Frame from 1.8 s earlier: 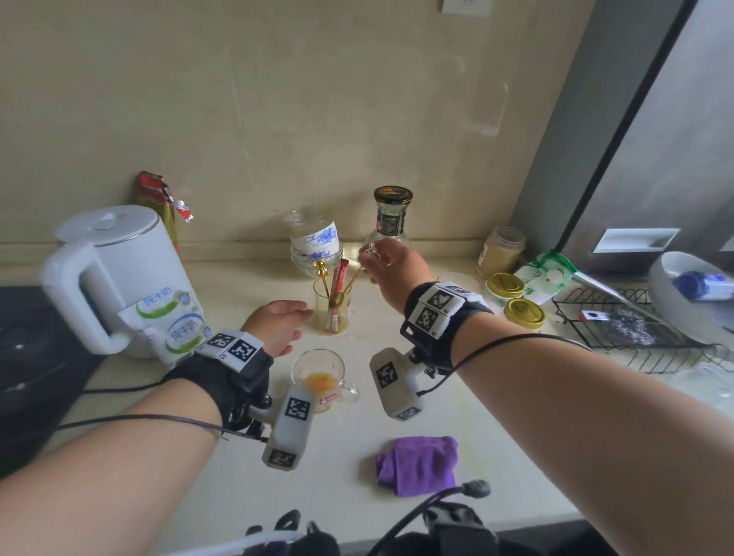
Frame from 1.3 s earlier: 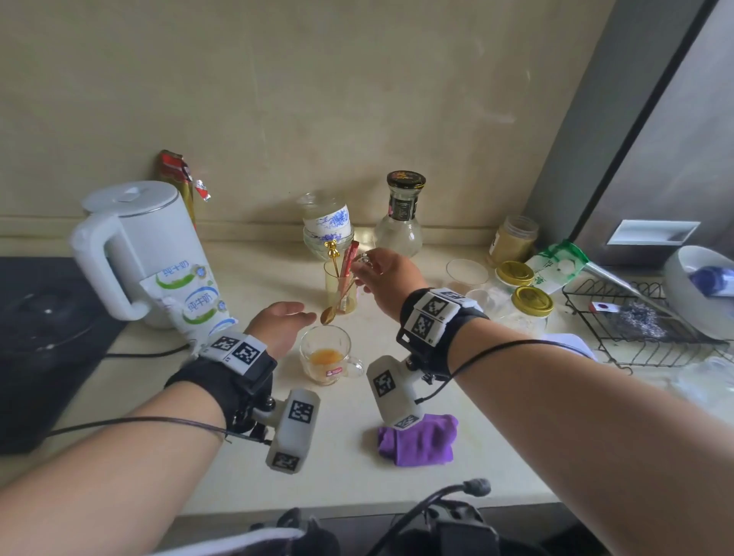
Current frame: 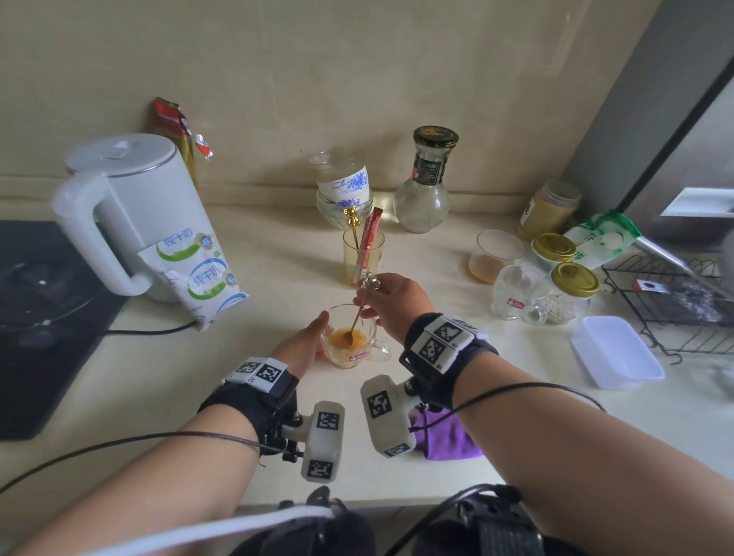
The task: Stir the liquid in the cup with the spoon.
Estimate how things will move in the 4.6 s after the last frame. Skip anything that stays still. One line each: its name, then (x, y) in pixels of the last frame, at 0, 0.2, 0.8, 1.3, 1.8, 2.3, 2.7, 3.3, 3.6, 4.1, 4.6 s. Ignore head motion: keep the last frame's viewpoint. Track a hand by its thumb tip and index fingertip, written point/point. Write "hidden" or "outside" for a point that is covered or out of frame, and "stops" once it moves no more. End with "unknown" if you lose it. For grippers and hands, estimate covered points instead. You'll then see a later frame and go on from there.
long gold spoon with silver ornament top: (359, 313) (361, 314) (362, 317) (358, 321) (360, 326) (362, 324) (369, 316) (372, 306) stops
left hand: (323, 312)/(336, 336) (321, 317)/(334, 337) (329, 319)/(339, 339) (329, 324)/(337, 342) (334, 329)/(335, 347) (332, 320)/(338, 337) (334, 315)/(344, 334) (334, 300)/(344, 321) stops
right hand: (359, 290)/(357, 290) (359, 292)/(356, 288) (354, 297)/(351, 290) (356, 308)/(350, 298) (362, 313)/(356, 304) (362, 311)/(354, 302) (370, 302)/(360, 292) (371, 290)/(362, 282) stops

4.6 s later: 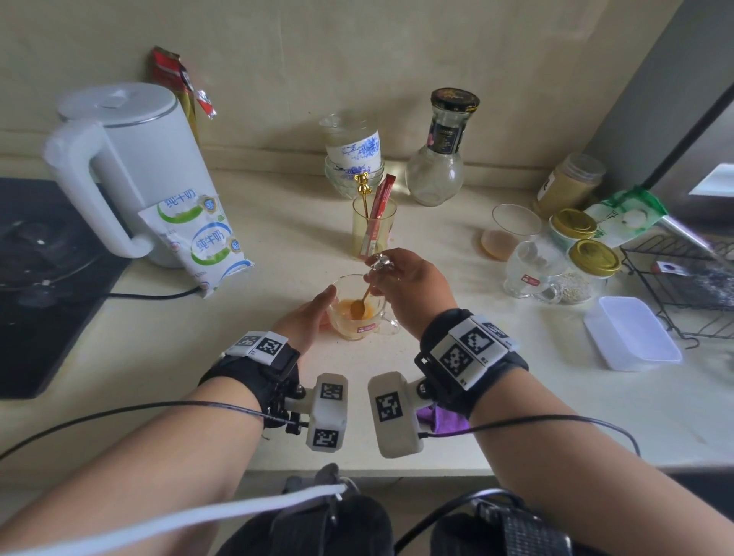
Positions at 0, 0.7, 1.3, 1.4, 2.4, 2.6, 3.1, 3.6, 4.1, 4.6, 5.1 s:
right hand: (372, 275)/(363, 266) (372, 276)/(362, 267) (366, 283)/(358, 274) (366, 282)/(357, 271) (360, 276)/(352, 266) (363, 276)/(354, 266) (361, 274)/(352, 263) (356, 273)/(347, 260) (359, 277)/(350, 267) (356, 280)/(347, 274) (357, 276)/(348, 266)

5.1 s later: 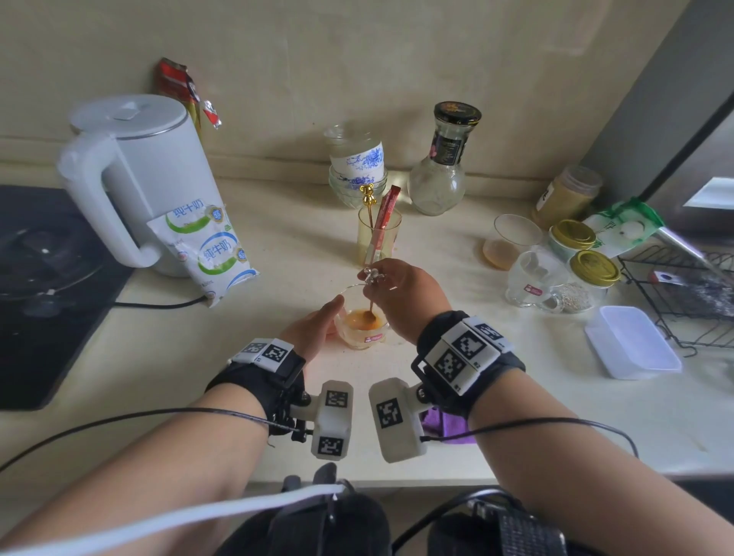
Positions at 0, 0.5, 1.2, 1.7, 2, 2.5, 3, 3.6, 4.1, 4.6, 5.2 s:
long gold spoon with silver ornament top: (372, 298) (354, 286) (348, 263) (352, 264) (367, 264) (379, 281) (382, 297) (390, 286) (390, 302) (397, 289) (389, 283)
left hand: (339, 296)/(346, 318) (331, 288)/(337, 310) (329, 262)/(336, 286) (330, 263)/(337, 287) (336, 267)/(345, 292) (354, 283)/(354, 303) (365, 306)/(369, 332) (371, 306)/(372, 331) (358, 303)/(359, 337) (357, 298)/(356, 332) (357, 295)/(352, 326)
right hand: (364, 283)/(355, 274) (353, 275)/(343, 264) (349, 248)/(343, 240) (353, 250)/(346, 242) (363, 250)/(356, 243) (374, 264)/(367, 254) (375, 278)/(368, 268) (384, 266)/(373, 248) (383, 280)/(374, 267) (391, 269)/(384, 254) (387, 268)/(377, 254)

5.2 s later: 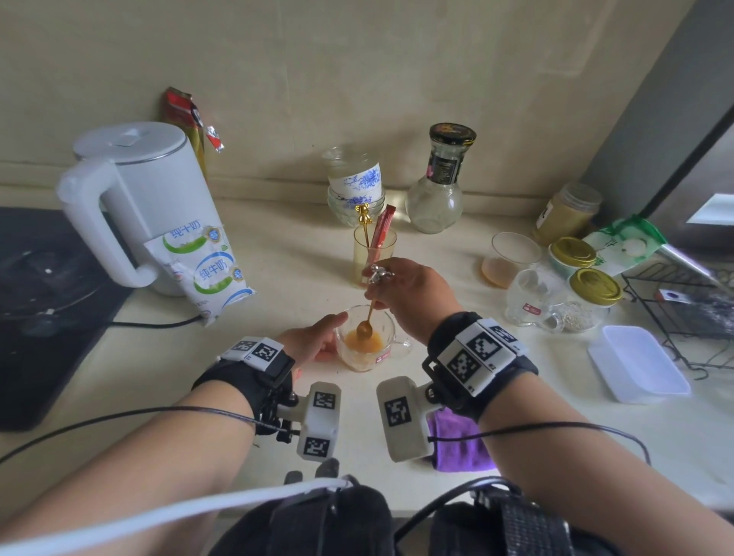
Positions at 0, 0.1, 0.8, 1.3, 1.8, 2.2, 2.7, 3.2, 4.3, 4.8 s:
long gold spoon with silver ornament top: (372, 304) (367, 309) (363, 316) (374, 306) (370, 308) (373, 298) (370, 308) (370, 307) (360, 314) (352, 321)
left hand: (345, 315)/(342, 347) (345, 316)/(343, 347) (347, 318)/(345, 348) (348, 316)/(342, 349) (343, 319)/(339, 351) (343, 318)/(340, 348) (341, 317)/(339, 349) (345, 315)/(339, 352) (330, 316)/(332, 350) (330, 316)/(332, 352)
right hand: (369, 289)/(360, 275) (363, 296)/(352, 281) (363, 299)/(352, 286) (370, 290)/(358, 276) (365, 293)/(354, 277) (370, 283)/(357, 265) (365, 296)/(352, 279) (367, 295)/(354, 277) (360, 299)/(358, 291) (353, 308)/(347, 298)

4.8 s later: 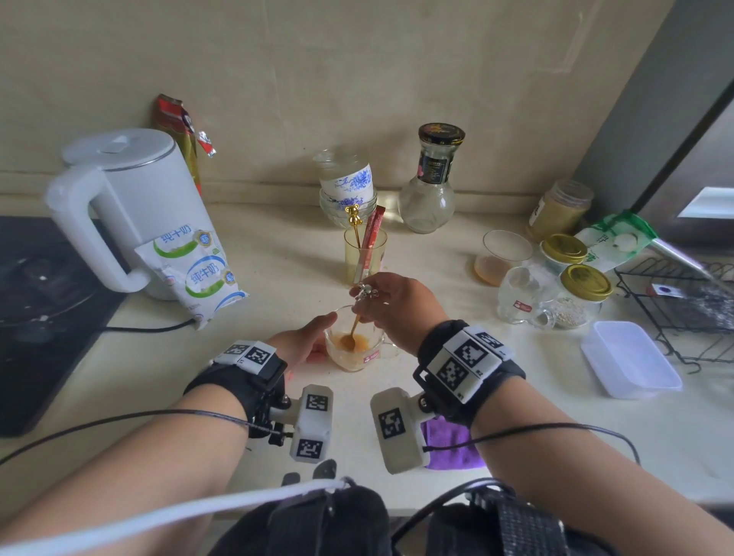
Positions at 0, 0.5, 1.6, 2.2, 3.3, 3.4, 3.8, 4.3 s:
right hand: (357, 306)/(351, 296) (352, 303)/(349, 292) (362, 294)/(352, 277) (361, 299)/(354, 285) stops

